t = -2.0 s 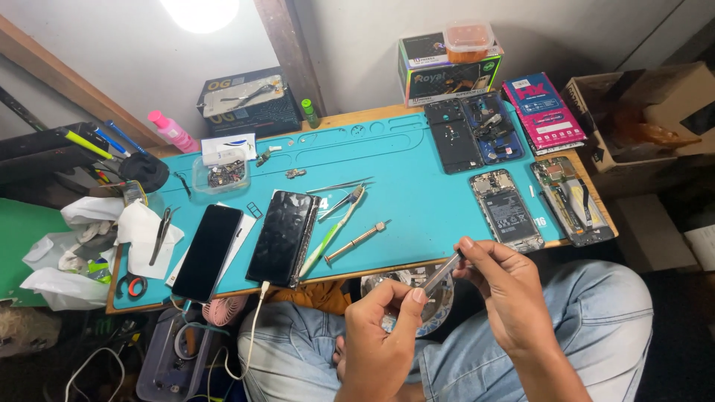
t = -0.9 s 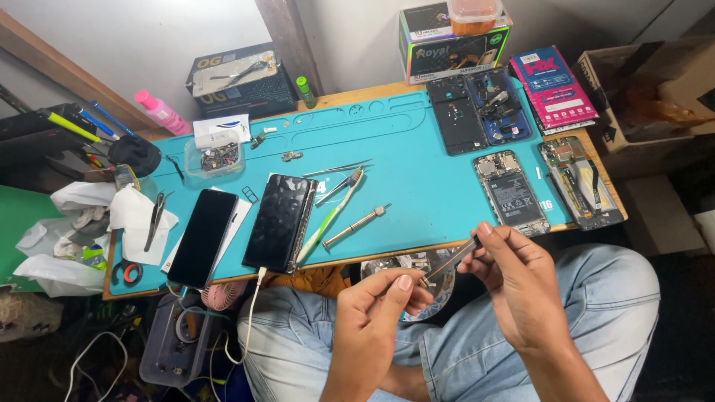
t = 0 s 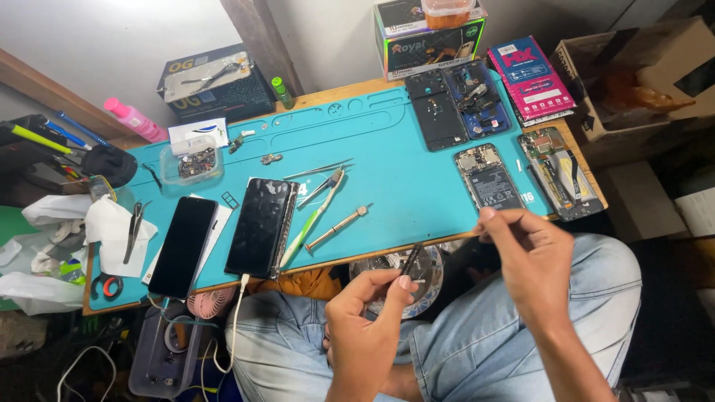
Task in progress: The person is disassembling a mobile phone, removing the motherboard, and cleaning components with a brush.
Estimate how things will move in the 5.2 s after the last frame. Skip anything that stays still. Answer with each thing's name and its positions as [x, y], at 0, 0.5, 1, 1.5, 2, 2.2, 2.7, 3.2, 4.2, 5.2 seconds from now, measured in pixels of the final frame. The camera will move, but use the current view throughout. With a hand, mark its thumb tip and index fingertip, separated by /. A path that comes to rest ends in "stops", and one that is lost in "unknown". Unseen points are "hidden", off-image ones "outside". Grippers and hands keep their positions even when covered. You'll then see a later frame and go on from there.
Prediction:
thin black flex cable: [409, 266] [393, 270] [381, 282] [399, 280] [409, 312] [410, 310] [416, 290] [416, 300] [439, 273] [431, 274]
opened phone with black battery: [490, 184] [488, 185] [487, 184] [450, 214] [415, 248] [402, 256] [400, 264] [396, 275] [419, 262] [410, 263]
left hand: [404, 279]/[407, 279] [389, 284]/[395, 286] [383, 294]/[383, 292] [395, 296]/[396, 288] [387, 296]/[394, 310] [393, 295]/[394, 310] [407, 297]/[407, 290] [412, 301]/[412, 294] [388, 282]/[392, 281] [387, 278]/[391, 270]
right hand: [485, 214]/[479, 216] [476, 193]/[515, 167] [469, 192]/[508, 161] [468, 216]/[475, 193] [432, 259]/[433, 229] [414, 273]/[416, 238] [430, 272]/[424, 239] [425, 267]/[417, 251] [443, 233]/[431, 229] [422, 252]/[418, 229]

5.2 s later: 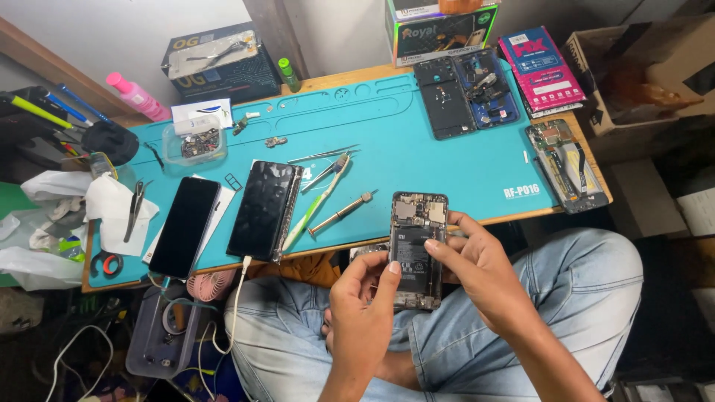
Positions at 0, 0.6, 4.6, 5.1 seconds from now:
thin black flex cable: [437, 262] [441, 246] hidden hidden
black Meetoo box: hidden hidden [664, 314] [632, 304]
left hand: [393, 265]/[396, 257] [406, 276]/[410, 255] unknown
right hand: [429, 240]/[425, 218] [410, 252]/[437, 203] outside [594, 313]/[637, 287]

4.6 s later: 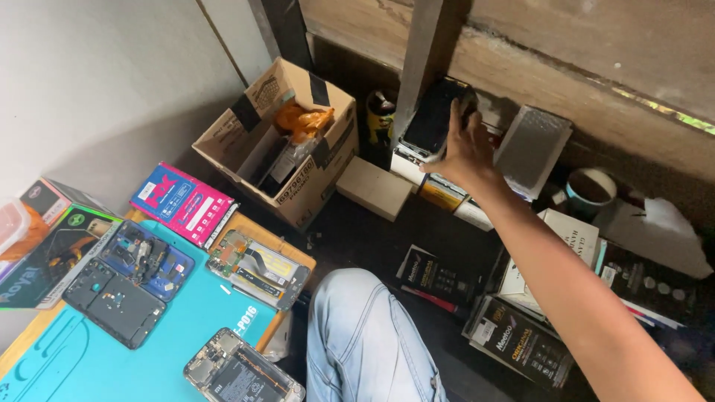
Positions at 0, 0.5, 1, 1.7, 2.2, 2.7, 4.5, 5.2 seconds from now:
thin black flex cable: hidden hidden [250, 378] outside outside outside hidden hidden
opened phone with black battery: hidden hidden [231, 393] outside outside outside hidden hidden
black Meetoo box: [436, 279] [425, 276] [394, 291] outside outside outside outside [364, 183]
right hand: [422, 169]/[458, 102] [420, 296]/[426, 249] [395, 300]/[413, 245] outside/[236, 398] outside/[241, 401] outside outside [372, 204]/[367, 174]

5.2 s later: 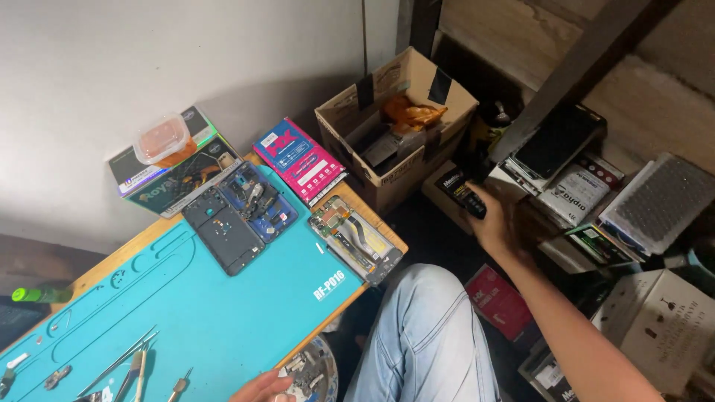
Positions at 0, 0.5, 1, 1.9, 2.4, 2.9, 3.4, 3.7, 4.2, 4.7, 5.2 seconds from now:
red HX Combo LCD box: [498, 301] [498, 301] [493, 292] outside [441, 322] [442, 318] [403, 348] [378, 364] [370, 401] outside outside
blue phone back cover holding small parts: [258, 202] [258, 202] [258, 202] [258, 202] [255, 200] [256, 210] [247, 347] [243, 355] [265, 335] [262, 346] [259, 383]
right hand: [462, 213]/[466, 182] [468, 230]/[474, 205] [492, 312]/[507, 279] outside/[390, 343] [426, 345]/[454, 277] [425, 339]/[454, 271] [392, 368]/[414, 297] [369, 398]/[395, 317] outside/[379, 345] outside/[351, 349] outside/[342, 352]

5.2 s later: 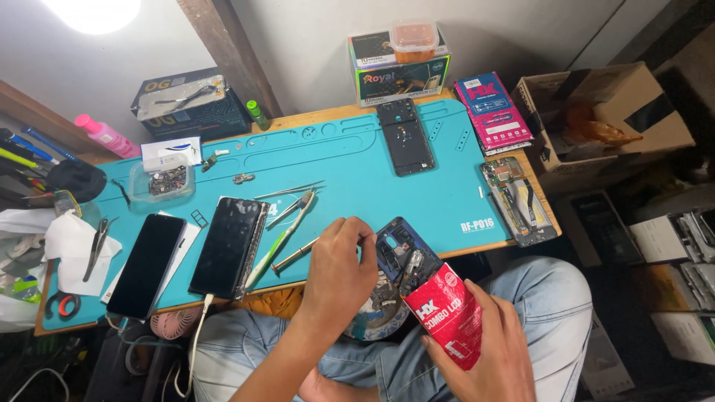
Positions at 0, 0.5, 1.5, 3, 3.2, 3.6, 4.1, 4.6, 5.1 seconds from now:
red HX Combo LCD box: [449, 316] [453, 313] [450, 308] [626, 294] [623, 291] [629, 308] stops
blue phone back cover holding small parts: [408, 260] [406, 260] [429, 264] hidden hidden hidden hidden hidden hidden
phone frame with motherboard and ribbon cables: [518, 201] [518, 201] [518, 201] [518, 201] [518, 201] [518, 201] [518, 201] [513, 198] [473, 211]
left hand: [371, 238]/[371, 243] [403, 282]/[388, 231] [416, 281]/[420, 269] unknown
right hand: [432, 337]/[470, 280] [432, 335]/[473, 279] [427, 333]/[471, 273] [618, 304]/[653, 285] [621, 295]/[643, 278] [566, 337]/[602, 311] [609, 296]/[624, 286] [505, 221]/[539, 184] [462, 239]/[496, 196]

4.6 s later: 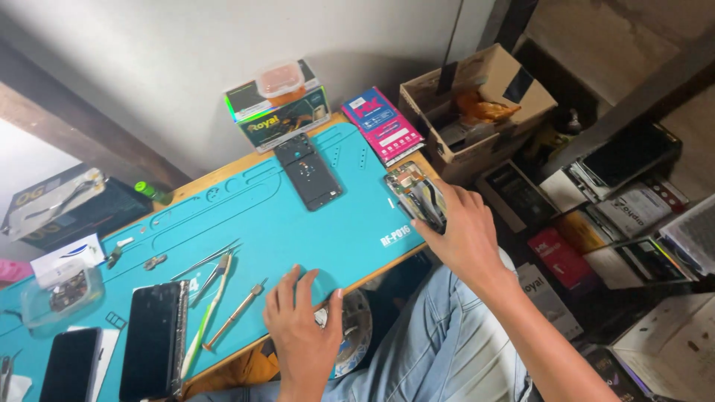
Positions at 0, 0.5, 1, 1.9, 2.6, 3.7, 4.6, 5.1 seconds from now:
phone frame with motherboard and ribbon cables: [420, 199] [379, 226] [332, 330] [394, 302] [400, 303] [444, 262] [442, 205] [426, 163]
green and white toothbrush: [207, 316] [207, 316] [207, 316] [185, 264] [226, 293] [162, 300] [33, 350] [178, 326]
small metal screwdriver: [234, 316] [234, 316] [234, 316] [234, 316] [241, 302] hidden hidden outside
left hand: [338, 291]/[318, 274] [328, 298]/[313, 281] [294, 344]/[308, 328] [208, 269]/[199, 270] [240, 287]/[231, 280] [148, 321]/[157, 294] [34, 364]/[34, 344] [180, 341]/[182, 311]
right hand: [416, 224]/[435, 181] [369, 261]/[391, 208] [347, 310]/[329, 301] [405, 287]/[388, 276] [414, 288]/[394, 276] [322, 369]/[308, 387] [332, 371]/[314, 382] [309, 386]/[292, 401]

